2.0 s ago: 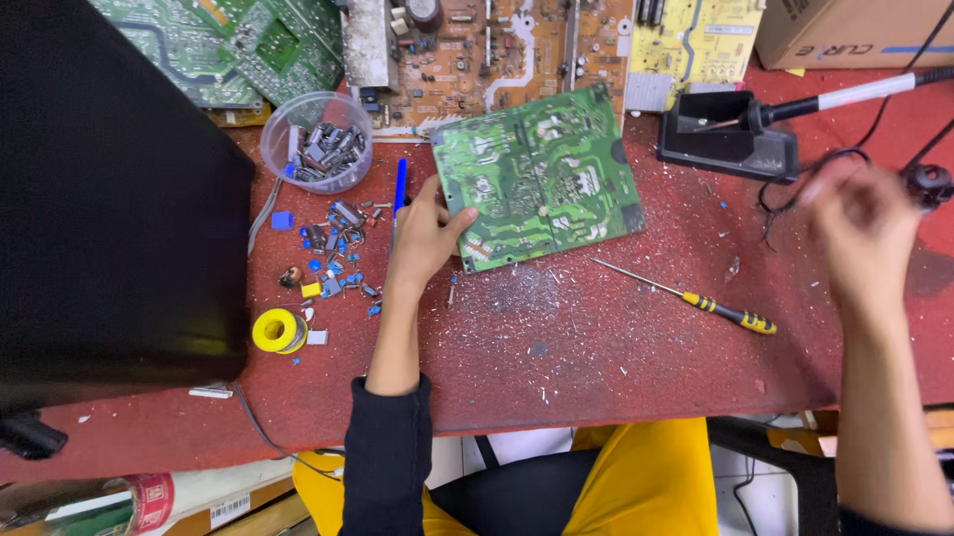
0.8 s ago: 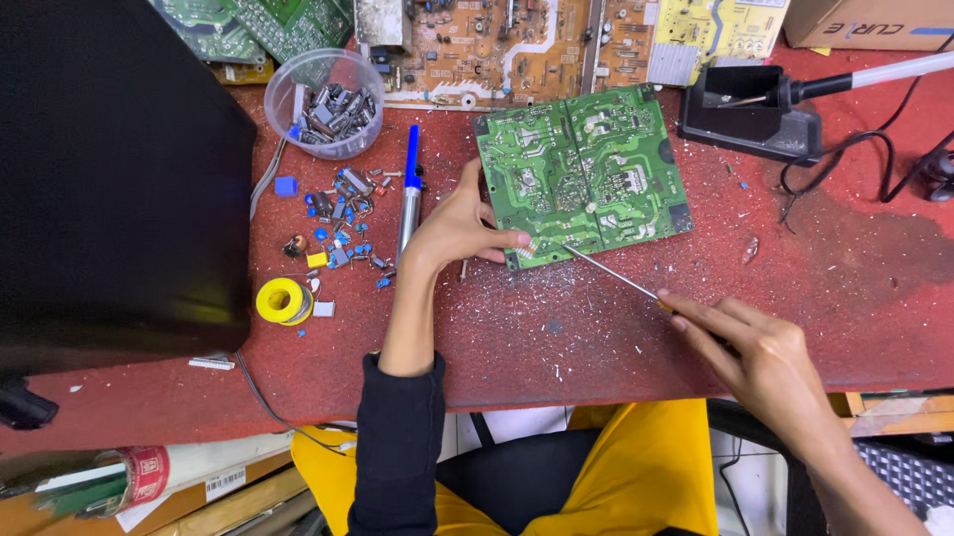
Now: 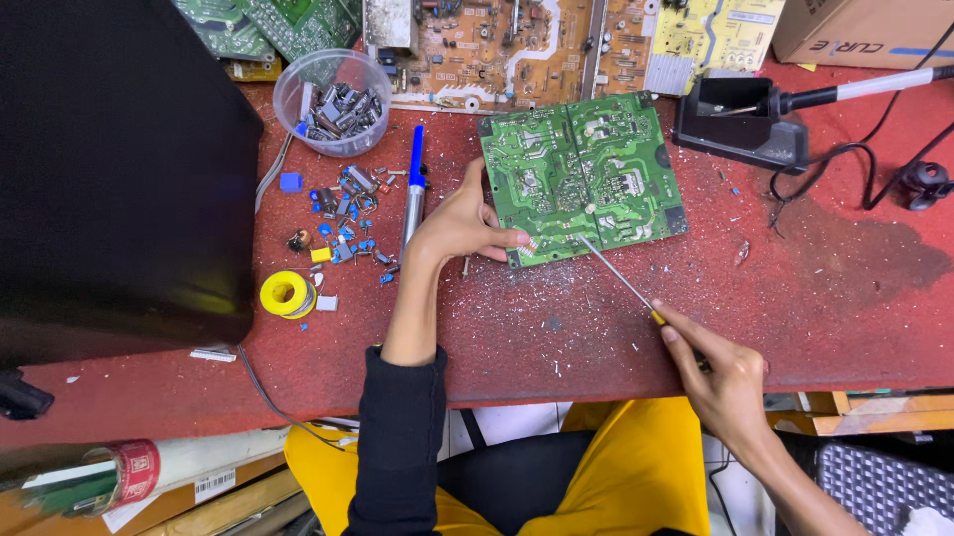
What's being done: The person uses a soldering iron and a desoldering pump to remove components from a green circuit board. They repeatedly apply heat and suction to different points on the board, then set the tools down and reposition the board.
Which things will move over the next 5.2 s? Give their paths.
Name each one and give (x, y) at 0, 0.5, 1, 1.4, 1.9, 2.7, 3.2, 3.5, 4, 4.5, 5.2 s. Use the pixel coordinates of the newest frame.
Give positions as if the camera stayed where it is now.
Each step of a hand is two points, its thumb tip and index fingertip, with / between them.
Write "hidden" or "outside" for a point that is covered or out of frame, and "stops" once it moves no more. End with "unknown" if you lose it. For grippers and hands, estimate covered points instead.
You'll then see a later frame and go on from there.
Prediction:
green circuit board: (581, 179) (582, 179) (581, 179) (580, 199) (580, 199) (581, 152) (581, 155) (583, 173) (579, 190) (589, 180) (595, 173)
yellow and black screwdriver: (657, 316) (662, 282) (650, 247) (737, 257) (767, 261) stops
blue and silver desoldering pump: (414, 194) (414, 194) (414, 194) (414, 194) (423, 194) (417, 149) (418, 180) (435, 200) (449, 234) (477, 220) (482, 216)
left hand: (527, 240)/(488, 160) (526, 240)/(494, 163) (526, 240)/(506, 166) (520, 241)/(509, 184) (440, 182)/(415, 178) (411, 123)/(397, 119) (407, 138)/(409, 135) (440, 156)/(425, 153) (492, 195)/(479, 206) (513, 182)/(507, 185) (511, 177)/(503, 177)
right hand: (669, 336)/(659, 307) (686, 318)/(660, 281) (694, 273)/(657, 242) (745, 276)/(730, 246) (687, 281)/(695, 263) (647, 163)/(650, 163) (641, 177)/(634, 178) (620, 218)/(616, 220) (663, 278)/(663, 267) (576, 247)/(570, 228) (574, 227)/(576, 212)

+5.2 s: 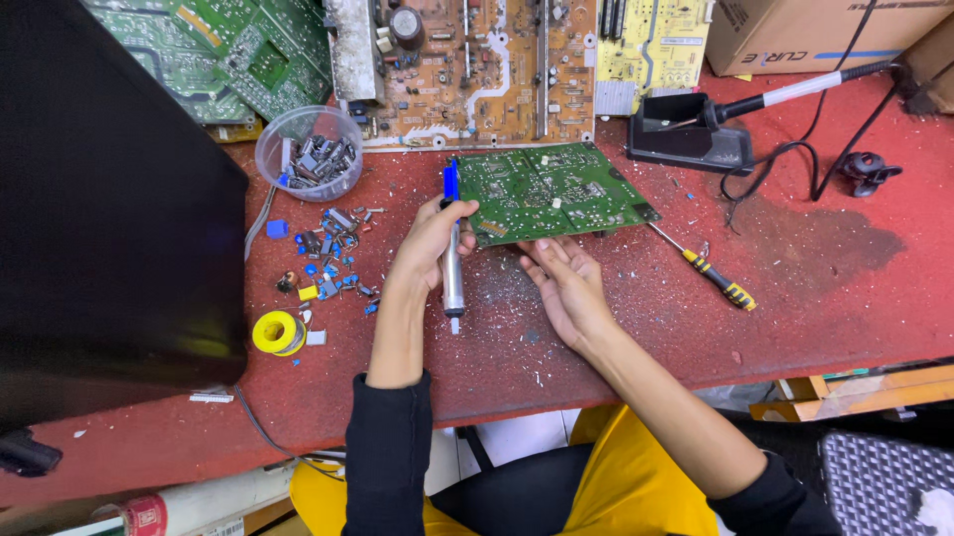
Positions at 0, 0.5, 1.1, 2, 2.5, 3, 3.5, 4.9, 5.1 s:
blue and silver desoldering pump: (452, 243) (451, 240) (445, 258) (402, 245) (403, 244) (397, 234) stops
white and black soldering iron: (777, 95) (777, 95) (777, 95) (773, 97) (871, 91) (703, 247) (661, 277) (645, 268) (641, 275)
left hand: (477, 204)/(471, 205) (475, 201)/(466, 201) (477, 230)/(469, 222) (416, 202)/(399, 202) (418, 202)/(406, 211) (404, 194)/(396, 198) (407, 195)/(393, 193) (623, 281)/(607, 247) (627, 265)/(618, 268)
right hand: (540, 244)/(542, 231) (540, 244)/(543, 237) (680, 248)/(689, 225) (775, 119)/(766, 69) (869, 94)/(878, 76) (702, 265)/(689, 232) (659, 294)/(637, 260) (646, 282)/(659, 233) (643, 293)/(661, 242)

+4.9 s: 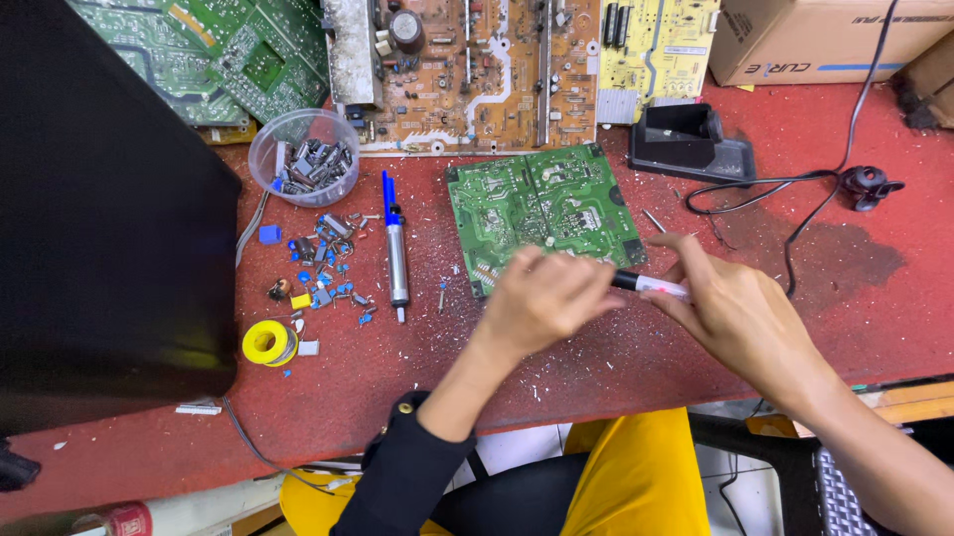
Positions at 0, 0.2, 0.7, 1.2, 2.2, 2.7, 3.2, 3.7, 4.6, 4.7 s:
blue and silver desoldering pump: (395, 244) (395, 244) (395, 244) (395, 244) (387, 217) (375, 218) (377, 214) (384, 215) (417, 209) (424, 205)
white and black soldering iron: (647, 284) (642, 293) (634, 289) (645, 278) (639, 306) (646, 295) (645, 291) (642, 294) (652, 290) (657, 287)
left hand: (625, 298)/(609, 263) (630, 283)/(620, 285) (620, 272)/(617, 277) (493, 228)/(482, 213) (373, 190)/(367, 191) (362, 186)/(371, 178) (366, 186)/(373, 179) (371, 185)/(381, 183) (387, 188)/(397, 183) (398, 189)/(406, 183)
right hand: (648, 299)/(662, 249) (645, 310)/(664, 259) (642, 334)/(658, 278) (630, 271)/(622, 267) (599, 296)/(601, 289) (614, 285)/(618, 280) (611, 281)/(614, 276) (609, 284)/(613, 278) (617, 279)/(620, 275) (625, 277)/(628, 273)

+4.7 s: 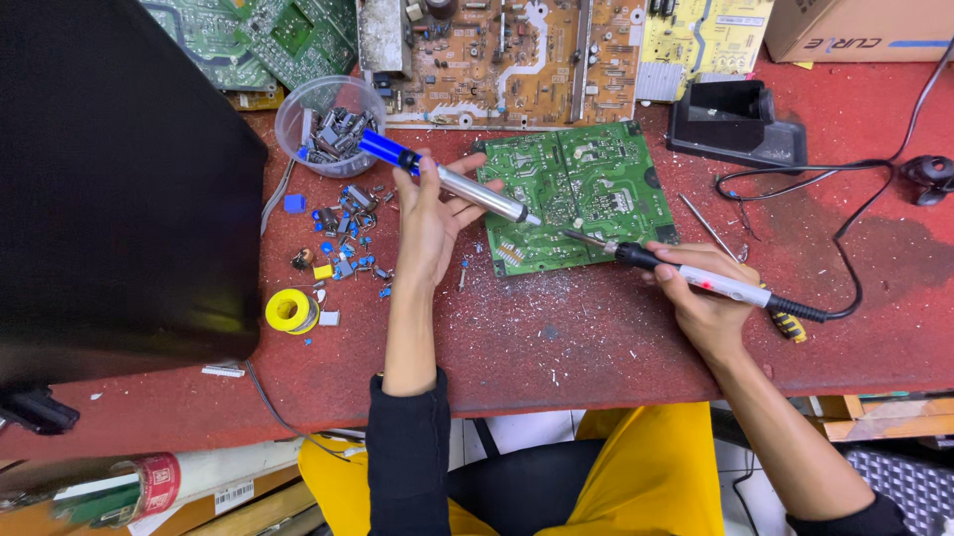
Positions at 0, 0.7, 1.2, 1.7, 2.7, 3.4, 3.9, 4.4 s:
blue and silver desoldering pump: (449, 179) (474, 173) stops
white and black soldering iron: (690, 275) (679, 276) (681, 271) (684, 257) stops
left hand: (422, 161)/(430, 155) (471, 171)/(471, 149) stops
right hand: (656, 263)/(660, 259) (642, 263)/(644, 262) (645, 260)/(647, 259) (650, 251)/(651, 241) stops

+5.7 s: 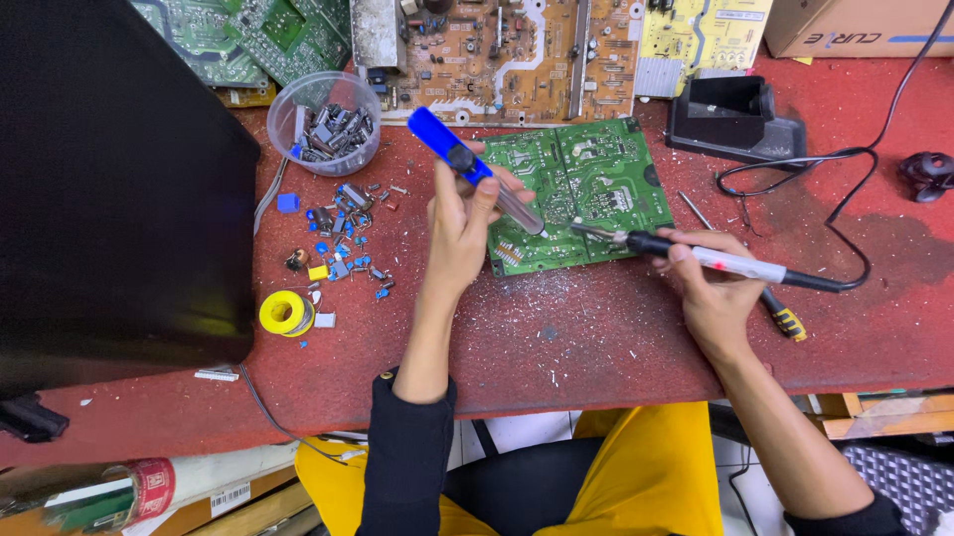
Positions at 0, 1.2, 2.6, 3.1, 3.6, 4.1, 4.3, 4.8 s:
blue and silver desoldering pump: (477, 173) (355, 183) (375, 168) (389, 168) (405, 151) (432, 156) (440, 160) (449, 161)
white and black soldering iron: (701, 256) (686, 263) (681, 247) (671, 262) (683, 236) (681, 240) (681, 239) (681, 231)
left hand: (487, 180)/(483, 149) (332, 191)/(368, 170) (383, 169)/(374, 140) (394, 163)/(383, 144) (424, 154)/(400, 125) (441, 160)/(420, 131) (461, 162)/(431, 133) (467, 162)/(439, 133)
right hand: (670, 249)/(673, 241) (646, 259)/(654, 251) (644, 237)/(648, 238) (633, 259)/(632, 260) (647, 230)/(648, 230) (645, 232)/(648, 233) (642, 234)/(647, 233) (651, 226)/(653, 223)

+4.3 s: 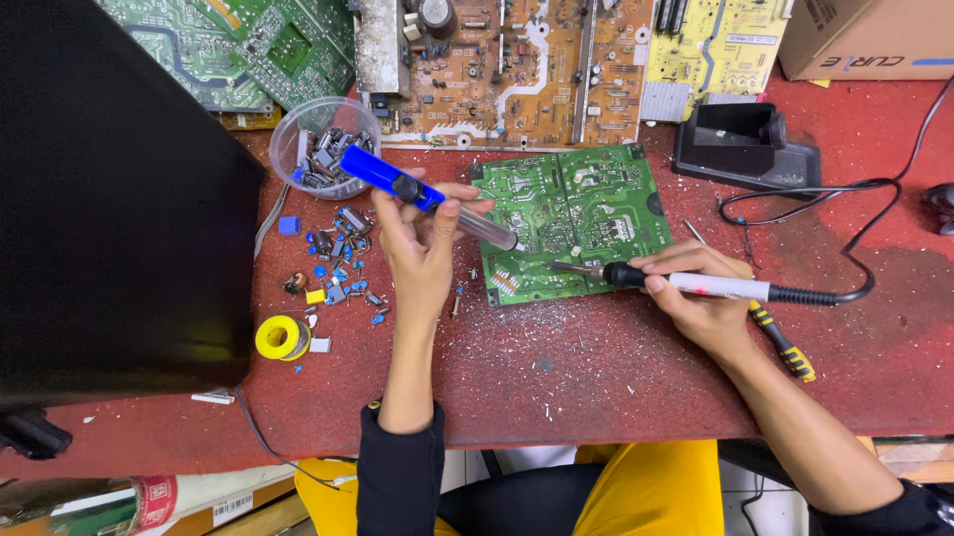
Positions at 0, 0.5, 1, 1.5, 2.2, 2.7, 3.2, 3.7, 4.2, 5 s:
blue and silver desoldering pump: (432, 201) (441, 201) (445, 205) (462, 206) (460, 200) (431, 196) (442, 198) (448, 197) stops
white and black soldering iron: (680, 281) (682, 271) (684, 272) (685, 265) (672, 208) (672, 217) (672, 219) (672, 218) (671, 215) (651, 193)
left hand: (452, 203)/(424, 173) (458, 203)/(432, 173) (463, 209)/(439, 175) (482, 214)/(460, 181) (475, 205)/(457, 173) (445, 195)/(423, 165) (454, 199)/(435, 171) (464, 201)/(444, 169) (467, 201)/(447, 169) (474, 201)/(454, 171)
right hand: (640, 275)/(646, 274) (651, 265)/(654, 262) (648, 264)/(652, 263) (654, 258)/(654, 256) (638, 206)/(642, 206) (636, 207)/(638, 211) (638, 213)/(638, 216) (637, 212)/(636, 215) (638, 210)/(636, 216) (621, 189)/(620, 197)

